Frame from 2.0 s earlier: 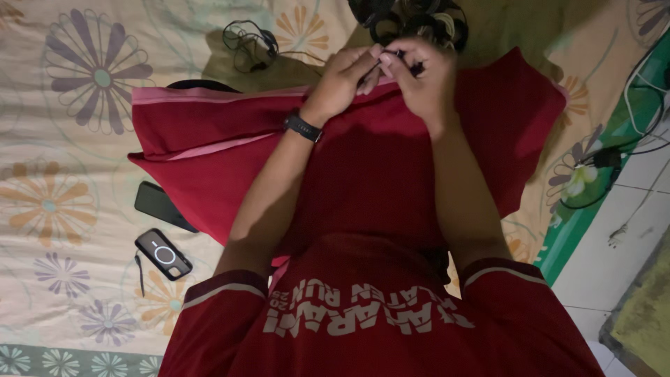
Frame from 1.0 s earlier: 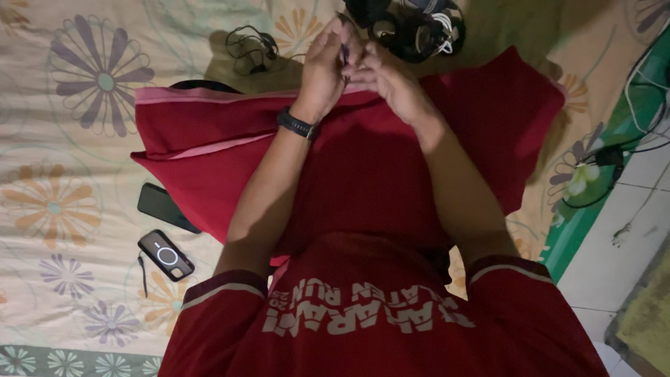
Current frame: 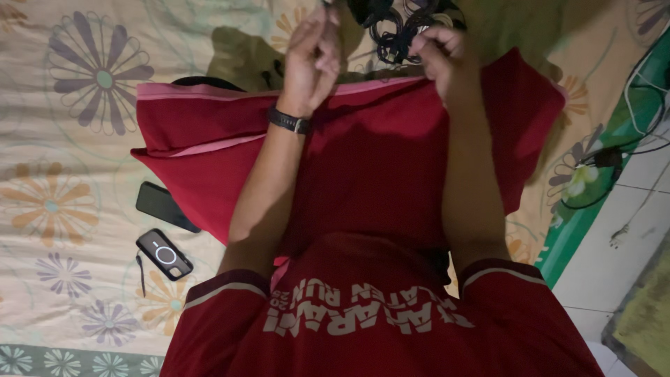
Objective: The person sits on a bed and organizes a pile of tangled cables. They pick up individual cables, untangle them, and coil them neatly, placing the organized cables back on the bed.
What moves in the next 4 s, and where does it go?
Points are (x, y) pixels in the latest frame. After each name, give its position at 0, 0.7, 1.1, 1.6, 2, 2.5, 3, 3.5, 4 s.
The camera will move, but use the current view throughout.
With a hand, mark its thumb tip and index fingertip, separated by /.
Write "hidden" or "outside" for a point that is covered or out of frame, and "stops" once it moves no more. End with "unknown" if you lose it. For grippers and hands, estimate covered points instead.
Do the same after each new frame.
thin black cable: (351, 19) (353, 68) (392, 56) (346, 62) (376, 74) (383, 61) (398, 53) (403, 52) (306, 27)
left hand: (319, 16)/(336, 20) (351, 32)/(361, 54) (373, 52)/(387, 54) (338, 27)/(359, 26) (361, 52)/(379, 74) (369, 48)/(376, 69) (376, 50)/(392, 53) (363, 46)/(378, 52) unknown
right hand: (416, 42)/(415, 53) (365, 85)/(356, 81) (410, 41)/(400, 48) (355, 104)/(350, 101) (391, 79)/(394, 92) (411, 56)/(415, 79) (424, 44)/(424, 63) (446, 31)/(439, 47) (440, 48)/(440, 60)

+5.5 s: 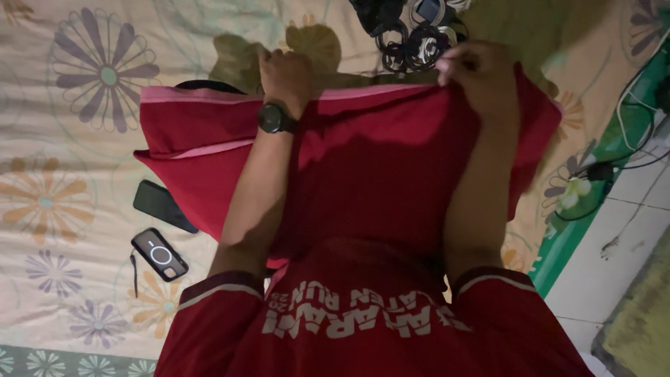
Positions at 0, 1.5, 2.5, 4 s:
thin black cable: (361, 73) (336, 37) (399, 72) (384, 71)
left hand: (307, 71)/(300, 68) (279, 67)/(277, 53) (386, 97)/(398, 106) (380, 80)/(381, 88)
right hand: (440, 61)/(440, 61) (513, 20)/(512, 16) (416, 57)/(412, 44) (385, 85)/(381, 65)

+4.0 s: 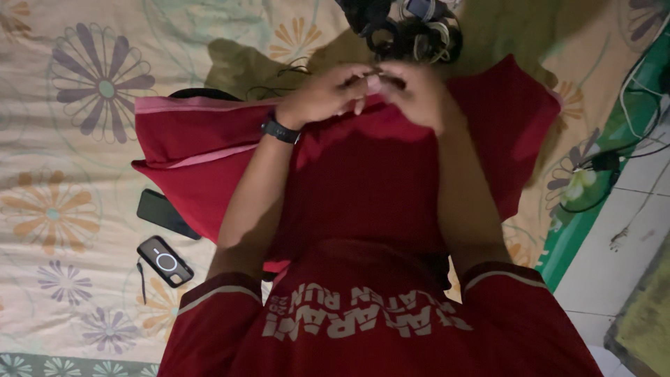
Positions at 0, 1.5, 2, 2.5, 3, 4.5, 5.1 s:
thin black cable: (377, 73) (362, 52) (390, 69) (383, 76) (348, 46) (392, 80) (345, 67)
left hand: (373, 83)/(375, 90) (293, 78)/(295, 85) (351, 79)/(354, 52) (372, 85)/(378, 80) (303, 31)/(300, 55) (385, 91)/(389, 80) (323, 23)/(346, 31)
right hand: (378, 87)/(373, 67) (523, 28)/(504, 11) (425, 67)/(410, 79) (408, 70)/(398, 82) (412, 65)/(409, 80) (387, 91)/(393, 90) (356, 83)/(341, 77)

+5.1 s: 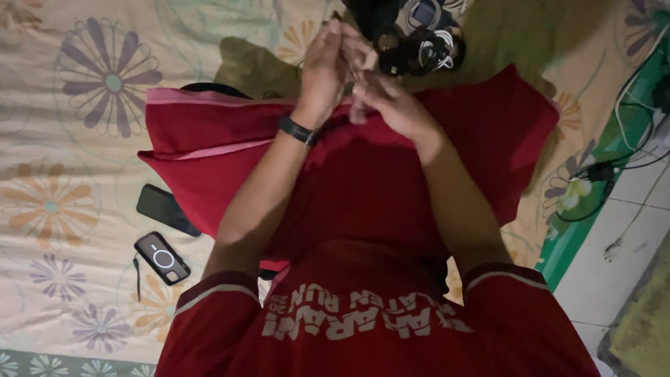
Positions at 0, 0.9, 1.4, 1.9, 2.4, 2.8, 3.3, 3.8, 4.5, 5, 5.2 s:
thin black cable: (350, 69) (368, 83) (415, 51) (373, 73) (371, 62) (342, 40) (335, 61) (366, 84) (334, 77) (332, 71) (344, 75)
left hand: (330, 25)/(352, 34) (324, 45)/(318, 26) (375, 72)/(367, 97) (359, 83)/(354, 86) (350, 60)/(338, 88) (311, 31)/(325, 42) (328, 30)/(347, 18) (359, 78)/(375, 70) (327, 49)/(345, 55) (314, 36)/(333, 26) (332, 37)/(348, 26)
right hand: (360, 85)/(345, 79) (398, 81)/(408, 89) (503, 17)/(502, 19) (407, 70)/(398, 24) (409, 54)/(414, 71) (385, 69)/(375, 74) (358, 99)/(365, 105) (350, 116)/(358, 115) (363, 117)/(368, 119) (359, 122)/(364, 123) (358, 122)/(365, 121)

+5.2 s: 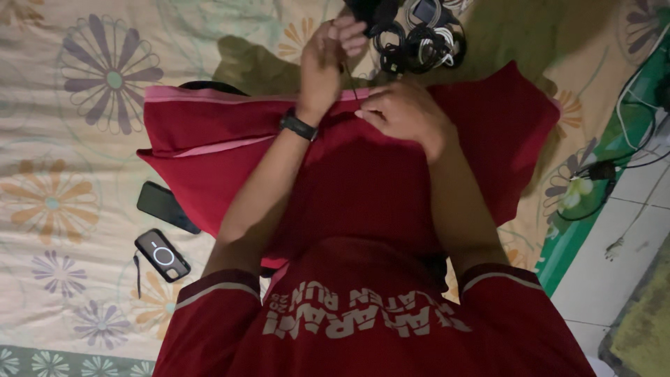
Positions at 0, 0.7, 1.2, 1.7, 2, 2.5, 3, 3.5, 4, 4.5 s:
thin black cable: (347, 68) (395, 78) (350, 63) (350, 56) (379, 80) (379, 83) (328, 49) (380, 77) (333, 52) (342, 49)
left hand: (335, 29)/(352, 18) (386, 87)/(397, 103) (345, 36)/(369, 24) (348, 32)/(354, 3) (375, 65)/(379, 73) (374, 70)/(387, 98) (314, 20)/outside (376, 68)/(378, 78) (318, 32)/(338, 45) (329, 30)/(343, 1)
right hand: (360, 117)/(367, 115) (407, 68)/(410, 70) (380, 69)/(374, 59) (364, 93)/(361, 86) (379, 92)/(387, 84) (416, 58)/(422, 58) (367, 85)/(362, 81) (384, 83)/(389, 81) (410, 59)/(406, 63) (352, 107)/(352, 100)

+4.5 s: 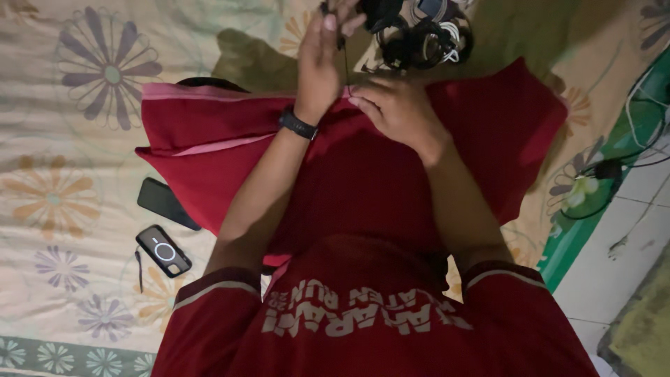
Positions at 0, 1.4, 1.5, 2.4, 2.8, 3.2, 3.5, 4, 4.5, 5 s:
thin black cable: (341, 42) (357, 64) (378, 71) (353, 50) (334, 40) (332, 37) (352, 52) (368, 71) (374, 74) (376, 73)
left hand: (328, 23)/outside (359, 43)/(370, 37) (380, 65)/(378, 69) (340, 24)/(364, 31) (317, 14)/(343, 17) (304, 11)/(324, 23) (332, 30)/(328, 58) (354, 49)/(341, 75) (361, 52)/(352, 80) (366, 54)/(357, 85)
right hand: (353, 102)/(353, 94) (367, 84)/(367, 85) (377, 79)/(377, 80) (369, 83)/(363, 74) (362, 92)/(363, 84) (377, 81)/(374, 79) (407, 54)/(408, 52) (412, 49)/(411, 48) (387, 64)/(384, 59) (390, 65)/(387, 56)

